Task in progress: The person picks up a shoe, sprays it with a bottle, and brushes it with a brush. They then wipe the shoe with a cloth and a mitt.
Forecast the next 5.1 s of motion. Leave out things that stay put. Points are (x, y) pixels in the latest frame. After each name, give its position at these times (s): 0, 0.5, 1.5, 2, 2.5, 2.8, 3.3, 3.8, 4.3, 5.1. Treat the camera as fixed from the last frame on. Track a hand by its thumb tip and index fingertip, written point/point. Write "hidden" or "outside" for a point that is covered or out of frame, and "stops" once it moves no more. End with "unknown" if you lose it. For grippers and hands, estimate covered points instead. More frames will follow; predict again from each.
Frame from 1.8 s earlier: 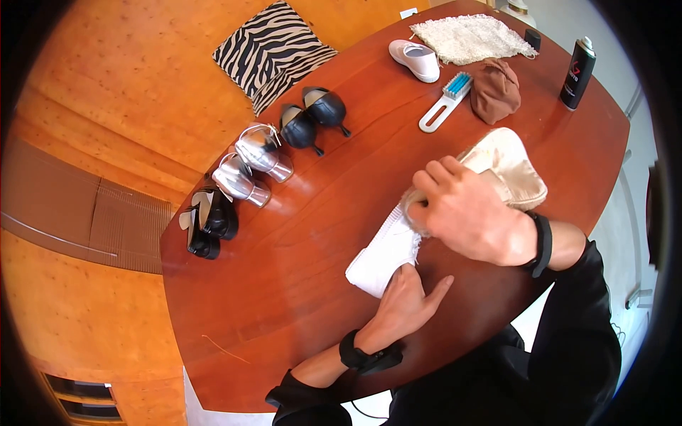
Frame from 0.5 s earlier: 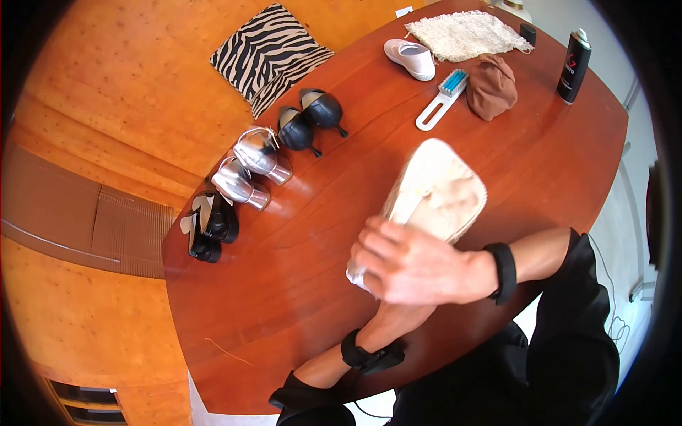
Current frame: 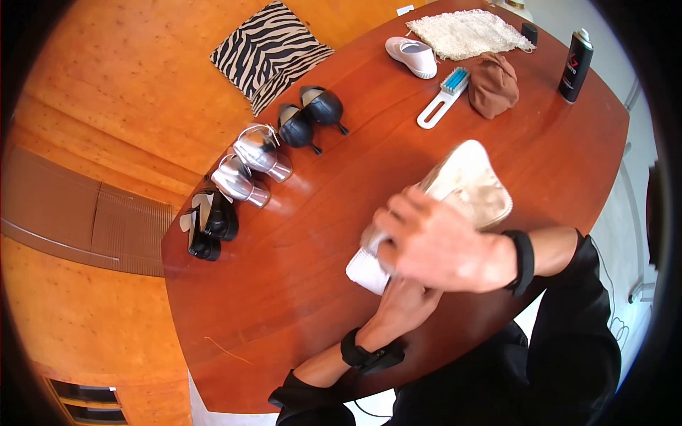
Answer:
white sneaker: (373, 266) (364, 272) (384, 246) (359, 261) (373, 259) (378, 253) (385, 243) stops
beige polishing mitt: (448, 197) (434, 200) (455, 175) (428, 213) (440, 174) (416, 220) (450, 165) (407, 230) (436, 167) (392, 225)
left hand: (455, 281)/(427, 260) (442, 280)/(440, 254) (443, 273)/(410, 250) (434, 284)/(429, 256) (441, 268)/(418, 242) (441, 278)/(437, 256) (446, 274)/(407, 262) (446, 280)/(441, 253) (443, 272)/(409, 268) (441, 271)/(434, 248)
right hand: (404, 253)/(405, 247) (390, 268)/(389, 258) (420, 233)/(415, 224) (399, 293)/(384, 282) (414, 242)/(403, 231) (385, 301)/(377, 293) (417, 219)/(411, 214) (368, 302)/(357, 293) (424, 204)/(393, 202) (387, 274)/(357, 272)

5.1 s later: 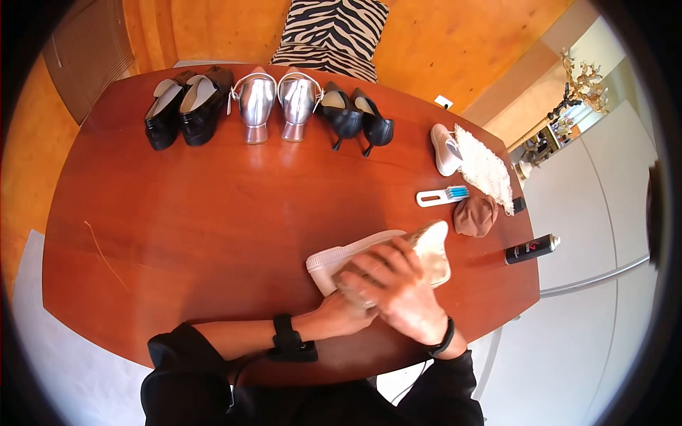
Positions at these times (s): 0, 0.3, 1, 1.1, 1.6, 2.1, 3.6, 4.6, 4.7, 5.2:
white sneaker: (343, 258) (353, 259) (325, 258) (325, 261) (345, 263) (324, 255) (337, 252) (354, 252) (326, 255) (357, 249)
beige polishing mitt: (405, 261) (441, 240) (386, 261) (393, 257) (424, 241) (378, 261) (426, 246) (439, 244) (416, 243) (442, 244)
left hand: (380, 308)/(383, 289) (385, 307)/(358, 292) (376, 310)/(379, 291) (377, 307)/(379, 286) (382, 307)/(359, 291) (374, 310)/(376, 296) (380, 290)/(372, 262) (385, 291)/(361, 276) (375, 293)/(361, 272) (380, 286)/(352, 278)
right hand: (370, 291)/(351, 277) (421, 251)/(407, 233) (337, 303)/(316, 280) (357, 294)/(333, 273) (407, 259)/(385, 240) (354, 290)/(337, 268) (397, 256)/(392, 237) (399, 243)/(397, 232) (370, 250)/(369, 240) (410, 246)/(405, 231)

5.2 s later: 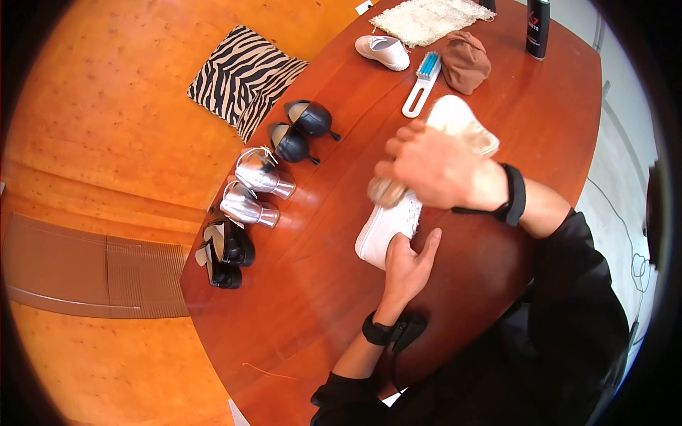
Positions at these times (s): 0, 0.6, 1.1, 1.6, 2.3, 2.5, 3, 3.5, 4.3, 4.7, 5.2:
white sneaker: (391, 220) (392, 216) (392, 211) (371, 242) (361, 246) (355, 255) (381, 211) (357, 255) (360, 253) (365, 244) (371, 234)
beige polishing mitt: (442, 142) (416, 191) (457, 126) (423, 161) (414, 168) (407, 183) (428, 141) (410, 184) (409, 181) (383, 191) (406, 142)
left hand: (437, 230)/(415, 242) (432, 247)/(418, 221) (433, 225)/(413, 243) (428, 224)/(416, 214) (411, 223)/(402, 216) (409, 229)/(393, 213) (409, 218)/(403, 243) (414, 230)/(395, 215) (415, 227)/(403, 212) (418, 230)/(400, 211) (409, 220)/(407, 231)
right hand: (416, 179)/(398, 173) (386, 248)/(372, 240) (423, 167)/(414, 161) (395, 205)/(378, 197) (384, 209)/(373, 201) (381, 235)/(370, 229) (408, 164)/(393, 160) (382, 235)/(373, 228) (379, 231)/(371, 224) (364, 249)/(360, 244) (379, 193)/(375, 191)

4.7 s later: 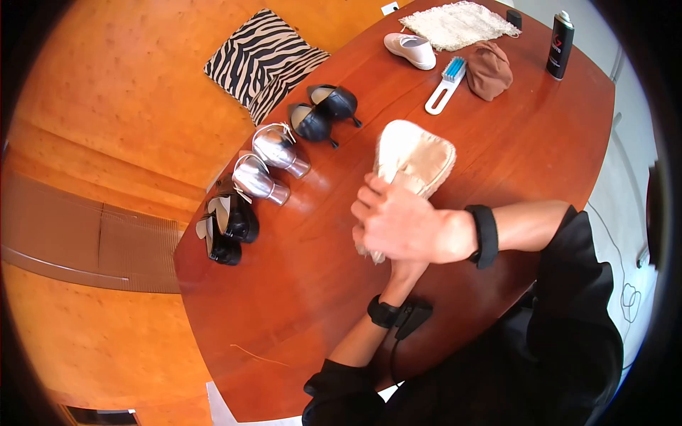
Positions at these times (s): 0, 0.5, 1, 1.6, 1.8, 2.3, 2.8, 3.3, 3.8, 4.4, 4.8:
white sneaker: (379, 228) (386, 218) (418, 191) (390, 208) (374, 226) (374, 224) (393, 199) (372, 237) (394, 199) (372, 242) (388, 192)
beige polishing mitt: (406, 176) (434, 131) (386, 181) (443, 148) (437, 173) (433, 170) (446, 145) (430, 172) (451, 133) (420, 172) (411, 142)
left hand: (433, 220)/(416, 199) (425, 208)/(420, 220) (429, 224)/(413, 203) (423, 207)/(417, 227) (429, 212)/(417, 202) (424, 208)/(415, 195) (421, 205)/(414, 224) (427, 212)/(418, 197) (424, 205)/(416, 227) (425, 213)/(415, 195) (403, 197)/(398, 213)
right hand: (381, 231)/(378, 226) (402, 176)/(398, 174) (366, 236)/(365, 232) (423, 167)/(403, 163) (408, 208)/(394, 202) (411, 200)/(389, 196) (446, 157)/(415, 147) (389, 215)/(380, 209) (442, 144)/(414, 131) (383, 213)/(370, 206) (410, 161)/(381, 124)

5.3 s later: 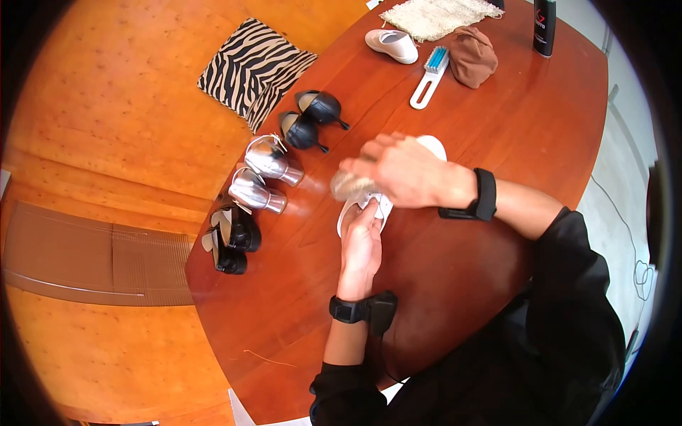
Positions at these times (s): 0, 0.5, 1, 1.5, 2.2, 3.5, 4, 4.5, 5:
white sneaker: (372, 203) (373, 201) (376, 184) (374, 213) (372, 211) (382, 213) (399, 214) stops
beige polishing mitt: (389, 167) (391, 156) (410, 131) (393, 164) (416, 163) (397, 167) (406, 165) stops
left hand: (372, 200)/(371, 189) (355, 191)/(367, 183) (324, 190)/(362, 181) (308, 194)/(356, 178) (325, 190)/(365, 183) (410, 228)/(380, 227) (446, 249)/(411, 237) (446, 254)/(410, 234) (435, 248)/(408, 239)
right hand: (376, 180)/(354, 166) (384, 181)/(373, 167) (410, 146)/(389, 138) (397, 190)/(369, 175) (402, 188)/(392, 170) (395, 191)/(376, 180) (403, 188)/(388, 175) (399, 189)/(383, 180) (406, 191)/(389, 177)

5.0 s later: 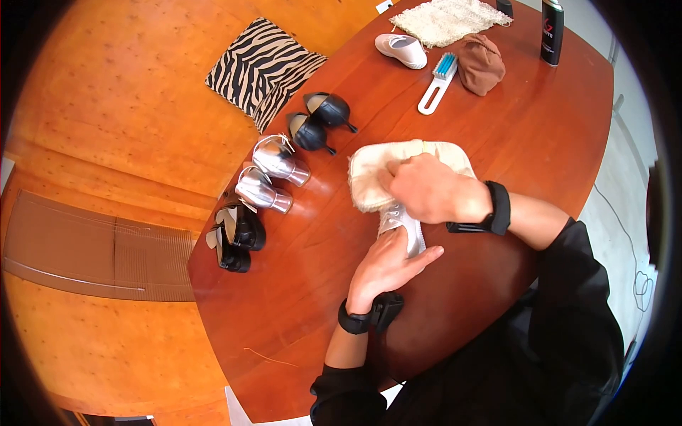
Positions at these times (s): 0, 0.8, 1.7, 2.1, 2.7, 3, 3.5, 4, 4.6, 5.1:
white sneaker: (399, 219) (395, 219) (394, 221) (395, 221) (396, 226) (382, 208) (385, 206) (386, 224) (395, 222) (395, 234)
beige polishing mitt: (410, 171) (382, 193) (396, 187) (400, 199) (411, 217) (399, 193) (398, 187) (404, 207) (395, 185) (399, 204)
left hand: (438, 252)/(411, 243) (424, 231)/(419, 212) (426, 238)/(418, 223) (433, 247)/(425, 213) (424, 240)/(416, 205) (426, 232)/(412, 202) (394, 214)/(393, 201) (351, 209)/(391, 193) (369, 207)/(390, 204) (376, 204)/(390, 192)
right hand: (411, 196)/(395, 182) (390, 202)/(378, 188) (409, 213)/(405, 199) (403, 209)/(407, 201) (403, 216)/(390, 212) (389, 195)/(379, 184) (392, 188)/(387, 177) (391, 205)/(383, 195) (394, 195)/(388, 181) (384, 202)/(383, 189)

